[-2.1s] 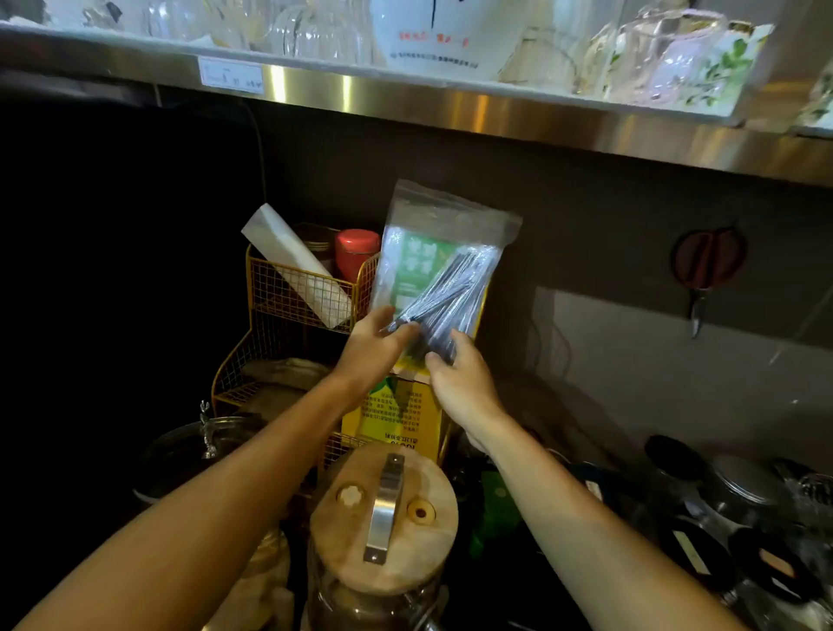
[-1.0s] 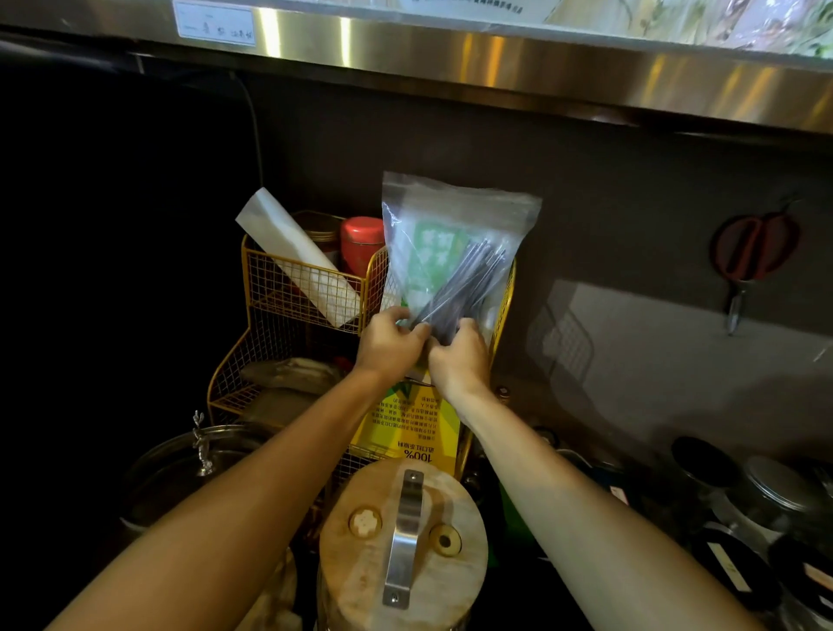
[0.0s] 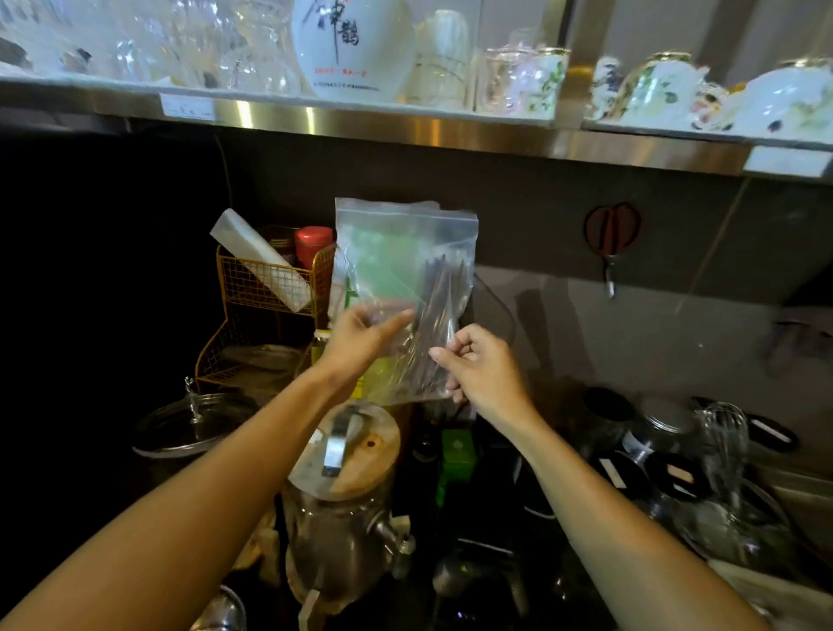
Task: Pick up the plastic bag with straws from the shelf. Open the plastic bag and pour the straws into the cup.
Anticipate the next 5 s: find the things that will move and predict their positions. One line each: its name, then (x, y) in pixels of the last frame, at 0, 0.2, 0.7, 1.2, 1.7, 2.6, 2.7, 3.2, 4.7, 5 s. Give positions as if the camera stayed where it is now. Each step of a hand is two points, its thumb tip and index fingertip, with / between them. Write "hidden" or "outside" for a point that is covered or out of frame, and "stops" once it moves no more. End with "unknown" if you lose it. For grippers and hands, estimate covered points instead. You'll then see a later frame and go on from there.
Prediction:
clear plastic zip bag: (409, 302) (465, 339) (646, 485) outside outside outside outside outside outside outside
bunch of wrapped brown straws: (433, 319) (482, 375) (660, 532) outside outside outside outside hidden outside outside
left hand: (413, 318)/(414, 314) (463, 359)/(470, 353) (627, 517)/(620, 497) outside/(626, 625) outside outside outside outside outside outside
right hand: (437, 354)/(455, 363) (513, 379)/(516, 395) (714, 537)/(707, 543) outside outside outside outside outside outside outside

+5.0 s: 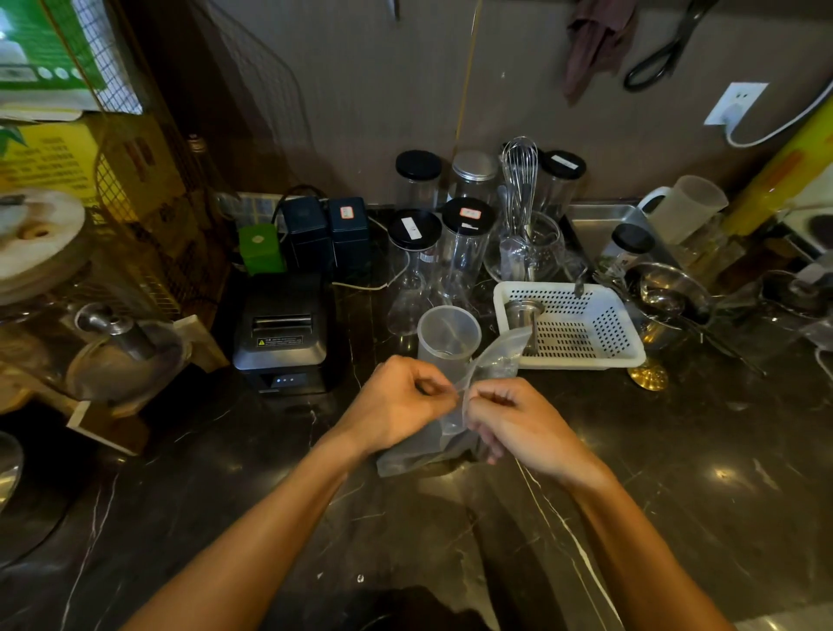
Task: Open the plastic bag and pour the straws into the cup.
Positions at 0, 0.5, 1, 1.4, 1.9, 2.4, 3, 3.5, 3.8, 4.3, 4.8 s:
clear plastic zip bag: (453, 410) (453, 413) (461, 421) (458, 425) (467, 421) (468, 400) (459, 420) (457, 363) (464, 356) (473, 312) (512, 255)
bunch of wrapped brown straws: (446, 436) (456, 429) (461, 435) (464, 415) (471, 403) (464, 394) (458, 403) (453, 387) (455, 383) (491, 346) (538, 273)
left hand: (459, 395)/(460, 397) (441, 383)/(440, 389) (470, 391)/(475, 395) (433, 370)/(429, 361) (450, 372)/(445, 380) (421, 363)/(419, 330) (471, 348)/(473, 352) (461, 313)/(481, 306) (475, 302)/(497, 293) (455, 244)/(464, 233) (426, 226)/(435, 216)
right hand: (471, 408)/(477, 428) (493, 391)/(503, 417) (484, 377)/(489, 393) (498, 389)/(503, 411) (503, 368)/(509, 393) (518, 364)/(521, 389) (489, 376)/(495, 418) (512, 415)/(514, 404) (509, 394)/(508, 382) (539, 368)/(528, 366) (617, 272)/(605, 271)

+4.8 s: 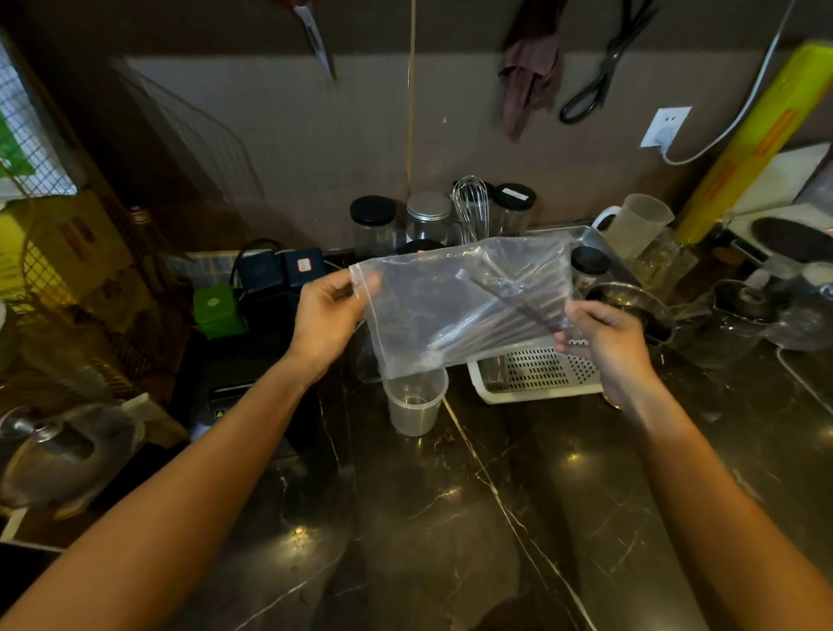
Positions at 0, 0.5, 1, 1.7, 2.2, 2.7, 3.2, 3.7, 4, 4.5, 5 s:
clear plastic zip bag: (465, 302) (448, 304) (439, 303) (424, 282) (411, 274) (394, 264) (400, 254) (404, 225) (402, 208) (421, 346) (506, 447)
bunch of wrapped brown straws: (495, 314) (475, 321) (464, 330) (439, 342) (430, 349) (413, 361) stops
left hand: (374, 284)/(382, 271) (361, 337)/(369, 328) (357, 351)/(364, 340) (356, 358)/(361, 348) (354, 360)/(359, 349) (336, 347)/(343, 338) (340, 341)/(346, 330) (329, 318)/(336, 310) (320, 300)/(327, 294) (297, 327)/(332, 343) (436, 426)/(437, 418)
right hand: (569, 307)/(558, 307) (551, 278)/(543, 269) (538, 264)/(531, 260) (511, 219)/(496, 215) (492, 206)/(482, 209) (485, 191)/(474, 190) (499, 179)/(487, 177) (516, 145)/(501, 142) (529, 134)/(515, 129) (535, 289)/(526, 295) (608, 427)/(602, 435)

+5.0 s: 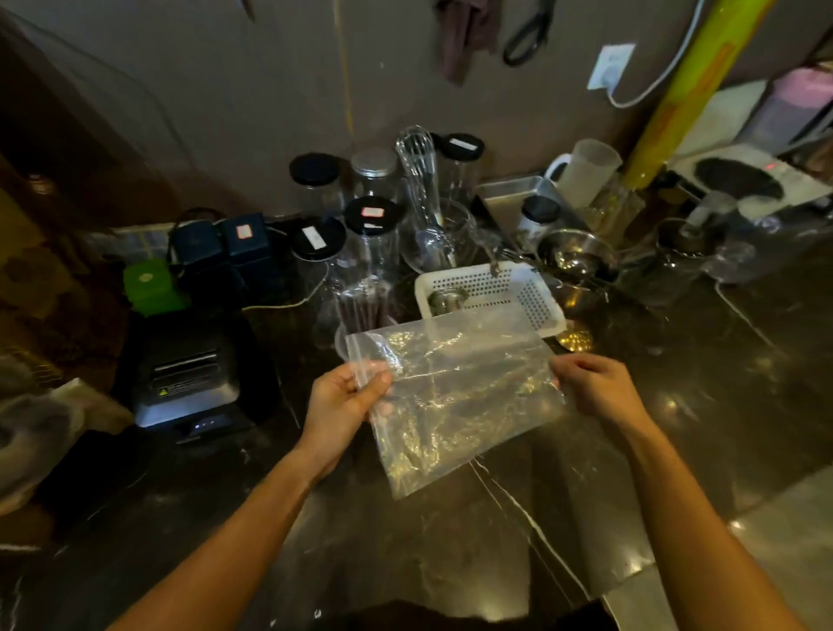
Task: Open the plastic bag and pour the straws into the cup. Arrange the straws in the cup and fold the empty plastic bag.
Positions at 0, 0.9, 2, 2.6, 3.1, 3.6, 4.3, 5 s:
clear plastic zip bag: (458, 393) (555, 427) stops
bunch of wrapped brown straws: (366, 316) (366, 316) (367, 328) (356, 378) (354, 376) (347, 376) (347, 383) (349, 377)
translucent plastic cup: (371, 356) (371, 356) (370, 367) (364, 411) stops
left hand: (388, 381)/(390, 374) (494, 422)/(473, 403) (348, 357)/(344, 351) (342, 396)/(328, 384) (338, 387)/(333, 381) (298, 351)/(303, 344) (282, 326)/(288, 327) (339, 354)/(339, 344)
right hand: (557, 366)/(551, 374) (639, 423)/(633, 429) (391, 348)/(391, 361) (382, 387)/(379, 388) (370, 362)/(383, 360) (363, 367)/(378, 380) (346, 360)/(336, 331) (354, 373)/(368, 390)

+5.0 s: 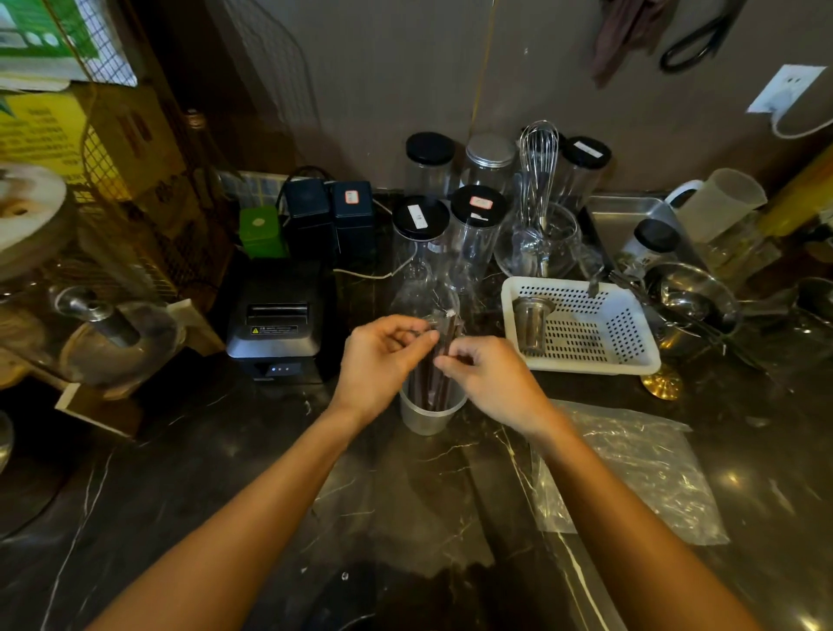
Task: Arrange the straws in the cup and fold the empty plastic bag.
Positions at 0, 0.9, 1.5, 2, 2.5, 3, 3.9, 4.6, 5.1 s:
left hand: (428, 338)/(429, 328) (434, 348)/(429, 354) (434, 357)/(427, 356) (454, 356)/(463, 322) (454, 354)/(459, 355) (421, 365)/(388, 327) (426, 358)/(425, 306) (442, 356)/(435, 303) (440, 349)/(438, 304)
right hand: (435, 360)/(445, 381) (461, 346)/(468, 361) (468, 340)/(463, 345) (500, 310)/(503, 315) (453, 371)/(451, 371) (443, 371)/(448, 370) (448, 342)/(435, 317) (442, 395)/(454, 377) (412, 387)/(416, 399)

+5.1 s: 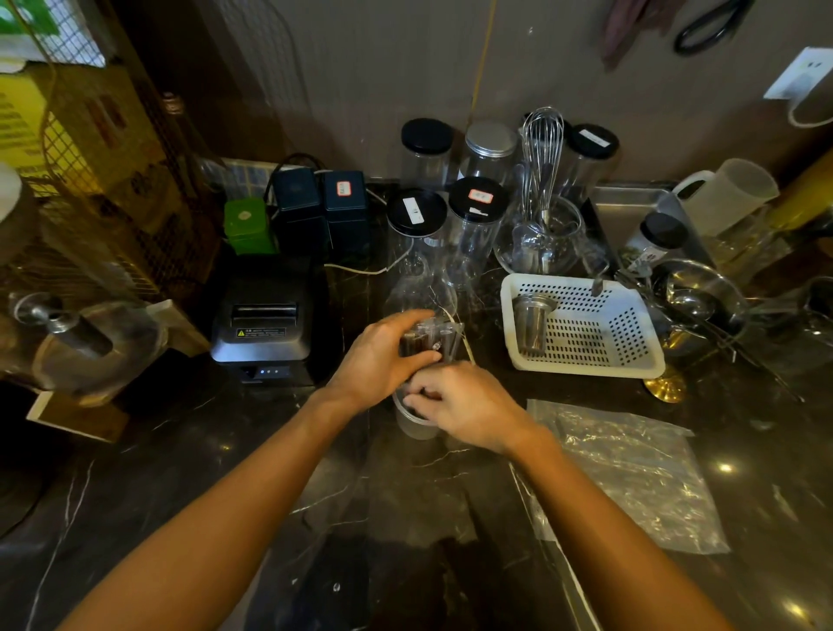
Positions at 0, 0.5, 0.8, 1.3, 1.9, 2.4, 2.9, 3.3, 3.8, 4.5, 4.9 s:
clear plastic zip bag: (622, 475) (622, 475) (622, 475) (622, 475) (622, 475) (622, 475) (622, 475) (622, 475) (623, 477) (580, 435) (528, 429)
bunch of wrapped brown straws: (431, 358) (431, 367) (429, 369) (430, 356) (433, 305) (434, 296) (438, 295) stops
translucent plastic cup: (426, 405) (426, 405) (426, 405) (429, 395) (433, 343) (434, 332) stops
left hand: (436, 356)/(434, 307) (427, 366)/(434, 308) (414, 377)/(407, 328) (397, 370)/(397, 363) (406, 318)/(407, 311) (407, 311)/(404, 304) (411, 308)/(410, 302) (466, 344)/(462, 349) (565, 473)/(541, 469) (541, 430)/(548, 444) (462, 386)/(454, 383)
right hand: (406, 396)/(411, 409) (444, 361)/(459, 367) (451, 369)/(471, 377) (461, 367)/(466, 381) (467, 316)/(468, 326) (466, 305)/(469, 318) (469, 303)/(472, 314) (517, 343)/(522, 347) (580, 490)/(577, 481) (559, 503)/(552, 458) (548, 432)/(534, 445)

